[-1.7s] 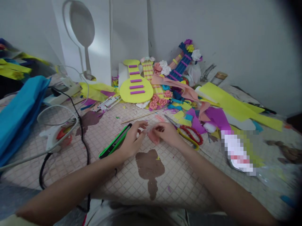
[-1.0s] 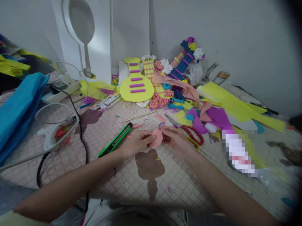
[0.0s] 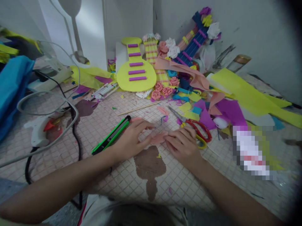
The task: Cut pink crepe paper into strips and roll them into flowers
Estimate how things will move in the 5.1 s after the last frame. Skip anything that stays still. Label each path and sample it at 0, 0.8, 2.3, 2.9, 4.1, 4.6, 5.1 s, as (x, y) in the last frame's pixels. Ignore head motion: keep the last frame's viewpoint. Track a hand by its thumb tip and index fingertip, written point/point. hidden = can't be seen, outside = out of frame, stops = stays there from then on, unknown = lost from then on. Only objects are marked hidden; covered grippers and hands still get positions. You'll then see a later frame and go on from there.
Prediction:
left hand: (154, 136)/(155, 131) (155, 143)/(155, 144) (156, 145)/(156, 147) (156, 145)/(157, 147) (156, 144)/(158, 145) (157, 145)/(157, 146) (158, 142)/(153, 145)

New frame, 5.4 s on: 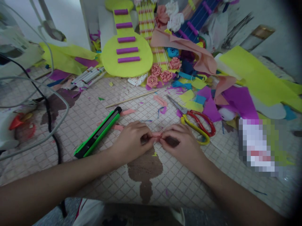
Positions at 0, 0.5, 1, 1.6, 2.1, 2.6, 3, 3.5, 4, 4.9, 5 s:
small pink crepe paper piece: (156, 135) (156, 136) (158, 136) (157, 136) (156, 135) (154, 134) (154, 136) (155, 136) (156, 135) (140, 120) (137, 118)
green utility knife: (99, 132) (99, 132) (99, 132) (99, 132) (99, 132) (99, 132) (99, 132) (99, 132) (99, 132) (89, 139) (94, 132)
left hand: (154, 138)/(149, 142) (153, 138)/(148, 142) (150, 137)/(148, 140) (152, 139)/(155, 138) (151, 138)/(153, 137) (150, 136)/(153, 135) (152, 139)/(155, 135) (153, 138)/(156, 138) (152, 136)/(154, 137) (113, 114)/(115, 108) (115, 122)/(116, 111)
right hand: (161, 138)/(162, 141) (161, 138)/(161, 141) (165, 142)/(160, 146) (163, 141)/(156, 140) (161, 136)/(157, 136) (161, 134)/(158, 132) (161, 136)/(161, 139) (160, 137)/(157, 138) (163, 135)/(158, 134) (147, 121)/(147, 123) (141, 118)/(142, 120)

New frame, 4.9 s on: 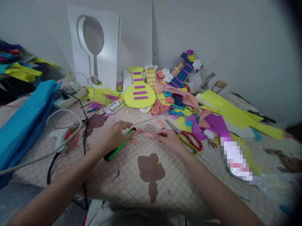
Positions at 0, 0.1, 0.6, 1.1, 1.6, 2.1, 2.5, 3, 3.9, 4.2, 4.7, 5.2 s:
small pink crepe paper piece: (149, 135) (147, 134) (143, 136) (147, 134) (148, 134) (147, 138) (159, 133) (163, 129) (156, 128) (156, 131) stops
folded pink paper strip: (139, 131) (139, 131) (139, 131) (139, 131) (139, 131) (142, 131) (155, 125) (157, 126) hidden hidden hidden hidden
green utility knife: (121, 144) (122, 141) (118, 140) (116, 138) stops
left hand: (134, 131)/(133, 127) (133, 136)/(133, 129) (125, 132)/(126, 126) (131, 143)/(134, 143) (133, 140)/(135, 143) (142, 132)/(140, 134) (157, 126)/(158, 123) (156, 130)/(155, 129) (154, 127)/(155, 129) (153, 128)/(154, 132) stops
right hand: (154, 136)/(154, 138) (150, 134)/(150, 135) (147, 137)/(147, 139) (151, 135)/(151, 136) (151, 135)/(151, 136) (152, 138)/(152, 140) (161, 130)/(159, 132) (168, 124)/(167, 125) (159, 128)/(158, 129) (160, 123)/(161, 123) (160, 122)/(160, 125) (161, 126)/(161, 126)

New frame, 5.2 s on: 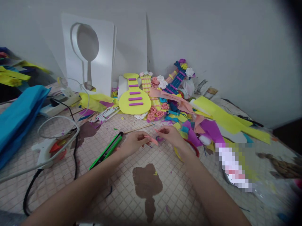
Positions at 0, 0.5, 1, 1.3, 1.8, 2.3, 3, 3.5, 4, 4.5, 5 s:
folded pink paper strip: (157, 132) (155, 138) hidden hidden hidden hidden hidden hidden hidden hidden hidden
right hand: (158, 134)/(157, 134) (155, 141)/(154, 141) (153, 143)/(153, 143) (152, 145)/(153, 143) (153, 139)/(153, 142) (153, 140)/(152, 143) (152, 142)/(152, 142) (152, 142)/(152, 143) (151, 143)/(151, 142) (150, 145)/(149, 144) (150, 142)/(150, 141)

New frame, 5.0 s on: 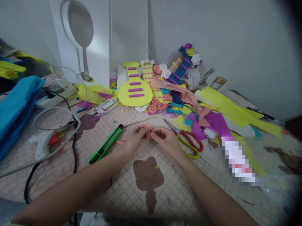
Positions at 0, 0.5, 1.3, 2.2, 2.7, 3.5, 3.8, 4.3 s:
small pink crepe paper piece: (148, 132) (148, 130) (150, 129) (152, 125) (138, 137) (118, 142) (125, 138) (140, 129)
green utility knife: (107, 144) (107, 144) (107, 144) (107, 144) (105, 148) (99, 146) (112, 152) (114, 152)
left hand: (151, 128)/(149, 135) (149, 126)/(147, 121) (148, 125)/(147, 124) (147, 120)/(144, 117) (118, 134)/(120, 131) (107, 139)/(111, 129) (118, 146)/(123, 138) (123, 146)/(124, 141)
right hand: (151, 135)/(151, 134) (150, 136)/(150, 135) (152, 131)/(151, 130) (156, 128)/(154, 128) (143, 139)/(142, 141) (122, 146)/(125, 147) (124, 146)/(125, 146) (145, 128)/(143, 127)

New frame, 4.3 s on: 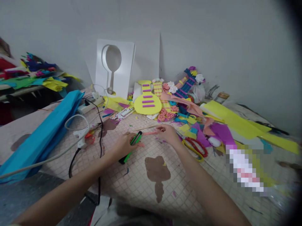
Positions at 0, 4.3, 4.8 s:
green utility knife: (131, 148) (134, 142) (134, 142)
large pink crepe paper sheet: (187, 105) (192, 106) (180, 113)
right hand: (156, 131)/(153, 131) (201, 119)/(201, 121) (181, 118)/(176, 119)

